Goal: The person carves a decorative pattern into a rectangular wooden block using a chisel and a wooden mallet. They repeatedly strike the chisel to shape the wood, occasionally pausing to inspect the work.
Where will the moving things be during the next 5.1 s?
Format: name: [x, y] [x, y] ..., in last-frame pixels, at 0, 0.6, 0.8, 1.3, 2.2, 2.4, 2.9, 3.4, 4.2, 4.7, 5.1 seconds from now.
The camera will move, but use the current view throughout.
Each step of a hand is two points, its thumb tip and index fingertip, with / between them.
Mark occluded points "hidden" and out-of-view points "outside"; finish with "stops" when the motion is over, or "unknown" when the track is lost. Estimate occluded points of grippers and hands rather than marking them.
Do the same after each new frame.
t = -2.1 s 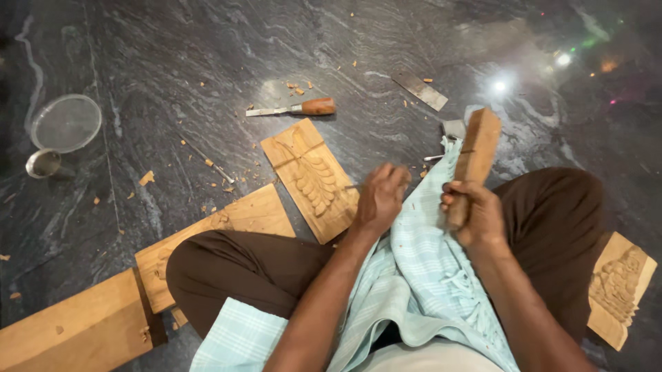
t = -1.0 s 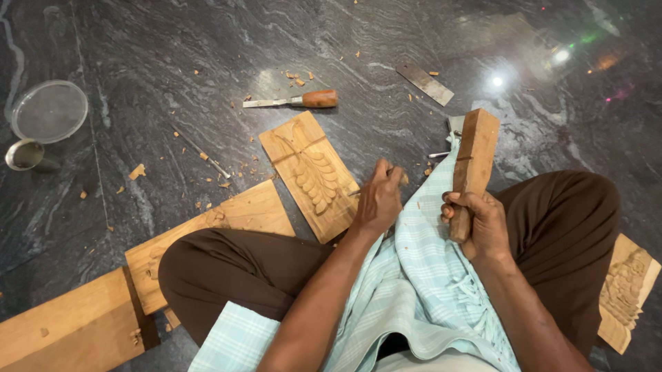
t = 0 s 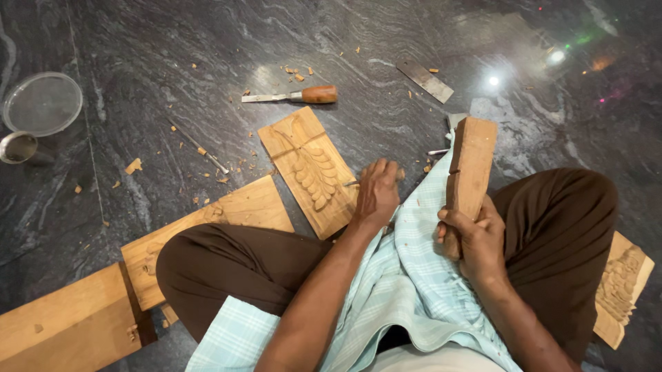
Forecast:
wooden mallet: [469, 180] [446, 188] [431, 187] [431, 188] [417, 185] [418, 183] [430, 179] [420, 171] [422, 169] [411, 163] [398, 169]
thin carving chisel: [368, 180] [364, 180] [364, 179] [365, 179] [351, 177] [352, 176] [356, 172] [355, 168] [355, 165] [352, 163] [348, 165]
left hand: [394, 175]/[396, 175] [387, 179]/[394, 173] [385, 180]/[392, 175] [388, 176]/[391, 179] [373, 175]/[379, 172] [372, 175]/[378, 170] [382, 171]/[386, 167] [374, 166]/[382, 162] [375, 164]/[380, 152] [371, 159]/[376, 153] [368, 159]/[373, 152]
right hand: [445, 212]/[454, 198] [418, 217]/[438, 180] [411, 218]/[430, 179] [413, 215]/[429, 177] [409, 208]/[421, 177] [402, 210]/[414, 173] [414, 204]/[425, 173] [405, 204]/[428, 159] [407, 197]/[428, 156] [401, 200]/[427, 152] [399, 201]/[415, 158]

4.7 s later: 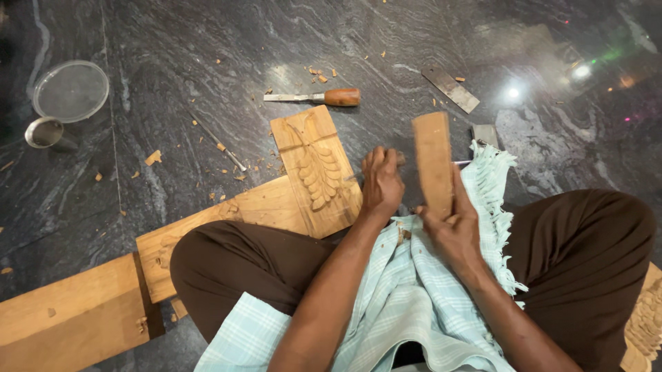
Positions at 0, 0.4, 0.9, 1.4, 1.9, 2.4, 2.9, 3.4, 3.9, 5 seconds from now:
wooden mallet: [434, 174] [421, 179] [451, 170] [454, 173] [449, 180] [420, 180] [444, 177] [462, 168] [422, 179] [456, 170]
thin carving chisel: [372, 169] [369, 171] [370, 174] [369, 176] [387, 181] [369, 173] [371, 181] [371, 179] [369, 178] [368, 184]
left hand: [392, 167]/[398, 161] [390, 167]/[395, 160] [394, 171]/[400, 163] [392, 176]/[398, 167] [410, 175]/[412, 171] [391, 173]/[395, 166] [403, 183]/[406, 177] [395, 175]/[399, 169] [390, 174]/[393, 166] [393, 181]/[396, 174]
right hand: [423, 210]/[452, 164] [420, 211]/[438, 169] [430, 199]/[461, 158] [427, 202]/[446, 169] [432, 199]/[442, 172] [417, 207]/[440, 166] [427, 201]/[446, 168] [438, 196]/[471, 159] [421, 204]/[442, 167] [435, 200]/[471, 161]

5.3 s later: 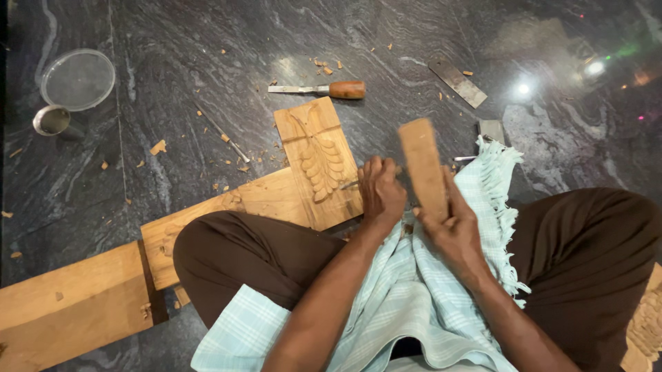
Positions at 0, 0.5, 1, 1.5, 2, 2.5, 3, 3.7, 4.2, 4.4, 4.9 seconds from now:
wooden mallet: [426, 177] [456, 171] [438, 175] [443, 172] [439, 177] [453, 174] [442, 171] [445, 171] [433, 168] [424, 170] [449, 168]
left hand: [393, 177]/[395, 170] [403, 185]/[407, 179] [394, 179]/[398, 174] [389, 181]/[395, 175] [388, 181]/[396, 176] [393, 180]/[399, 173] [389, 174]/[395, 168] [398, 177]/[402, 173] [390, 169]/[394, 158] [388, 169]/[393, 159] [391, 174]/[399, 165]
right hand: [420, 214]/[448, 169] [436, 202]/[473, 163] [426, 212]/[461, 168] [421, 210]/[452, 169] [416, 212]/[442, 173] [433, 203]/[467, 165] [424, 205]/[453, 164] [427, 200]/[452, 162] [417, 205]/[443, 162] [415, 207]/[438, 164] [431, 197]/[457, 160]

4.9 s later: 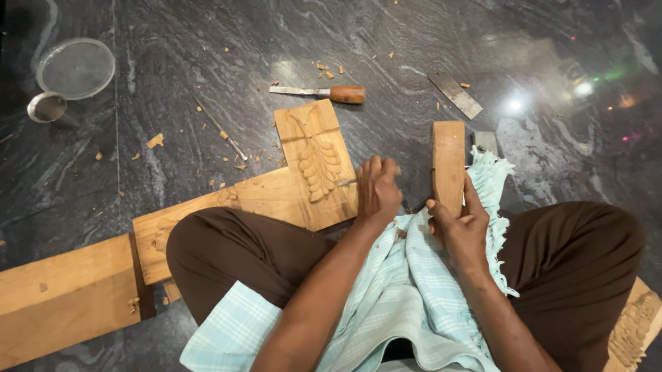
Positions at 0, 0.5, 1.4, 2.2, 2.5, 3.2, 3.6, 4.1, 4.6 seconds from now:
wooden mallet: [448, 176] [423, 172] [442, 167] [442, 166] [425, 168] [460, 168] [467, 180] [433, 187] [442, 182]
left hand: [390, 179]/[397, 171] [388, 172]/[394, 162] [387, 169]/[392, 159] [384, 170]/[388, 158] [386, 170]/[387, 156] [411, 182]/[413, 175] [394, 183]/[401, 174] [398, 186]/[403, 181] [392, 181]/[398, 174]
right hand: [429, 204]/[455, 169] [415, 208]/[448, 163] [423, 200]/[463, 161] [423, 201]/[462, 161] [415, 201]/[443, 156] [442, 196]/[470, 159] [447, 211]/[481, 174] [424, 222]/[450, 183] [427, 217]/[460, 176]

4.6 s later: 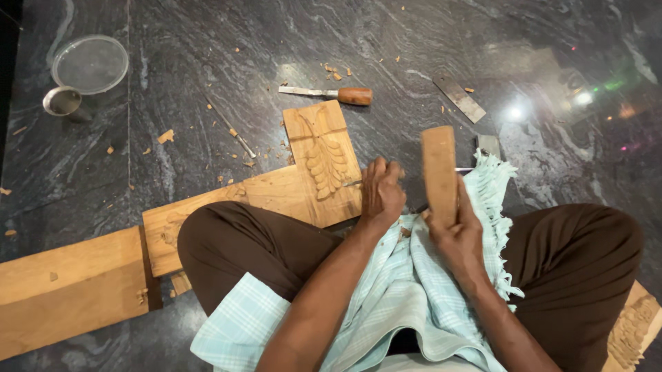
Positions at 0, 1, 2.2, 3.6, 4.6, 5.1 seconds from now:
wooden mallet: [441, 182] [467, 193] [438, 191] [427, 191] [450, 192] [439, 193]
left hand: [393, 181]/[399, 174] [396, 191]/[399, 187] [390, 193]/[396, 187] [394, 183]/[402, 177] [392, 191]/[399, 188] [390, 190]/[398, 183]
right hand: [426, 215]/[458, 176] [438, 222]/[453, 209] [415, 227]/[441, 183] [413, 224]/[443, 180] [427, 226]/[468, 184] [417, 227]/[451, 184]

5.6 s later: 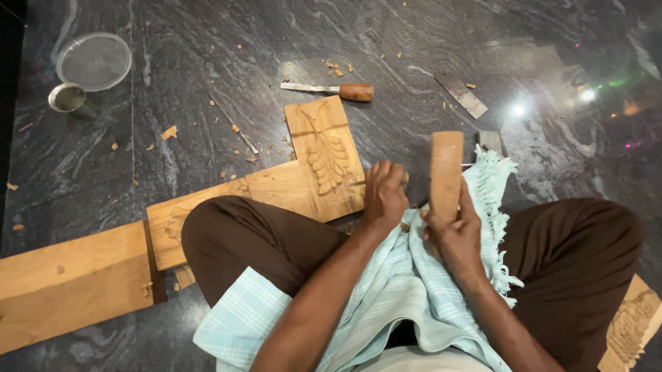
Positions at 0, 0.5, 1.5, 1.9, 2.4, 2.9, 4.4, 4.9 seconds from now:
wooden mallet: [445, 185] [420, 184] [424, 181] [416, 185] [453, 184] [436, 178] [420, 182] [432, 186]
left hand: [394, 181]/[401, 180] [391, 179]/[396, 172] [390, 178]/[396, 172] [387, 180]/[391, 175] [394, 186]/[399, 183] [395, 178]/[401, 175] [387, 180]/[393, 176] [383, 180]/[387, 175]
right hand: [422, 213]/[452, 174] [413, 218]/[442, 173] [416, 213]/[433, 173] [411, 221]/[427, 176] [432, 211]/[456, 172] [421, 210]/[449, 167] [413, 217]/[434, 173] [420, 218]/[438, 180]

